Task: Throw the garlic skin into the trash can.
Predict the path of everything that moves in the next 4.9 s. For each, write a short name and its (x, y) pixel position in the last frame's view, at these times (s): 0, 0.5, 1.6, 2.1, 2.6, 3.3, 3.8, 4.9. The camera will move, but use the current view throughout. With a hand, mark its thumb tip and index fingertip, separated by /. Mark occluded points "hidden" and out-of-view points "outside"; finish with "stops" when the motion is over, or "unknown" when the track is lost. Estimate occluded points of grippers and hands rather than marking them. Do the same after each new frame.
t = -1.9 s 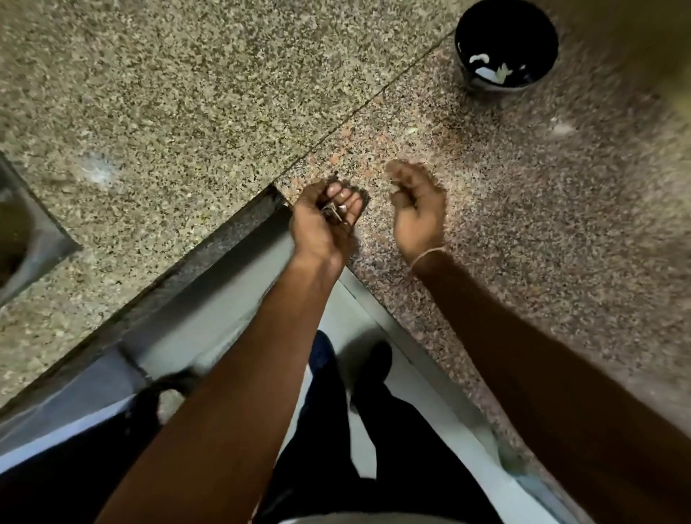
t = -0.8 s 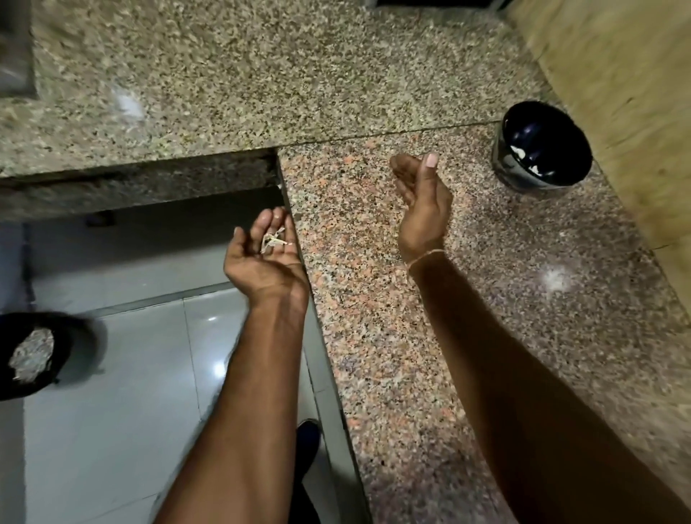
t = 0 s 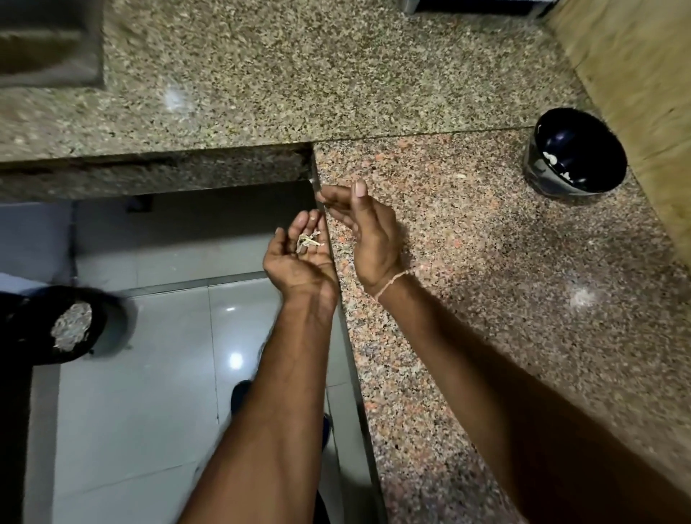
bunch of garlic skins: (309, 241) (310, 252) (314, 278) (313, 286) (303, 233) (300, 214) (296, 194) (272, 227)
left hand: (287, 229)/(311, 216) (289, 239)/(306, 228) (299, 268)/(318, 256) (299, 270)/(315, 258) (284, 219)/(306, 205) (284, 202)/(305, 188) (280, 185)/(302, 171) (255, 213)/(276, 200)
right hand: (361, 190)/(327, 196) (345, 204)/(303, 210) (396, 226)/(356, 220) (391, 245)/(332, 244) (419, 182)/(383, 178) (394, 139)/(363, 149) (386, 117)/(355, 135) (370, 202)/(319, 198)

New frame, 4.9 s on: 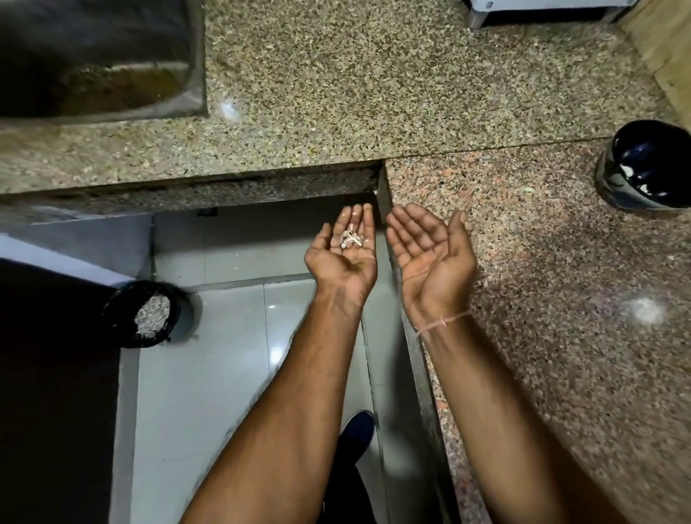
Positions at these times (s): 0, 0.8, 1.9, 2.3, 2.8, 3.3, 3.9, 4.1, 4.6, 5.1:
bunch of garlic skins: (351, 238) (62, 318) hidden hidden hidden hidden hidden hidden hidden hidden
left hand: (336, 226)/(357, 214) (46, 301)/(54, 289) (83, 318)/(95, 309) (79, 318)/(106, 306) (81, 313)/(100, 303) (71, 319)/(101, 306) (87, 313)/(100, 306) (96, 314)/(105, 307) (101, 313)/(103, 306) (106, 312)/(103, 295)
right hand: (451, 219)/(399, 213) (73, 330)/(57, 324) (108, 312)/(99, 308) (124, 313)/(105, 310) (121, 317)/(99, 310) (112, 318)/(83, 308) (111, 312)/(91, 298) (113, 311)/(93, 297) (115, 305)/(110, 299) (112, 305)/(111, 300)

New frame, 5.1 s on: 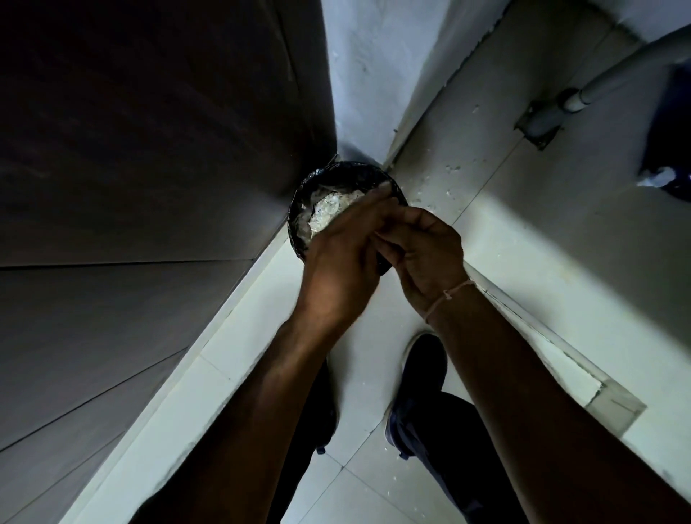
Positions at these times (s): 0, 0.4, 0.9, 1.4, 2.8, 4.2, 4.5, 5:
left hand: (363, 239)/(385, 205) (348, 264)/(372, 195) (384, 269)/(392, 212) (333, 264)/(328, 188) (338, 192)/(361, 193) (344, 231)/(354, 213) (345, 213)/(350, 196) (337, 211)/(370, 194)
right hand: (376, 229)/(376, 214) (379, 215)/(374, 194) (386, 207)/(373, 203) (431, 177)/(376, 189) (350, 222)/(340, 196) (366, 229)/(345, 213) (371, 230)/(361, 217) (450, 180)/(410, 144)

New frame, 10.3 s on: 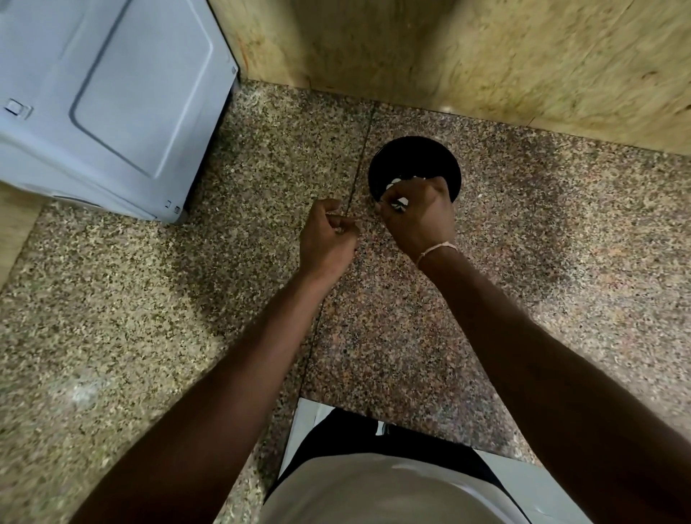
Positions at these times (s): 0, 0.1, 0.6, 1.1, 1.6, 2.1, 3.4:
thin sliver of garlic skin: hidden hidden (386, 276) (408, 312) (370, 469) outside hidden
left hand: (355, 229)/(341, 206) (355, 232)/(340, 210) (362, 272)/(364, 270) (412, 309)/(406, 313) (374, 350)/(383, 360) outside outside
right hand: (387, 207)/(388, 206) (386, 215)/(390, 214) (389, 276)/(396, 279) (406, 318)/(420, 314) (410, 348)/(407, 345) outside outside

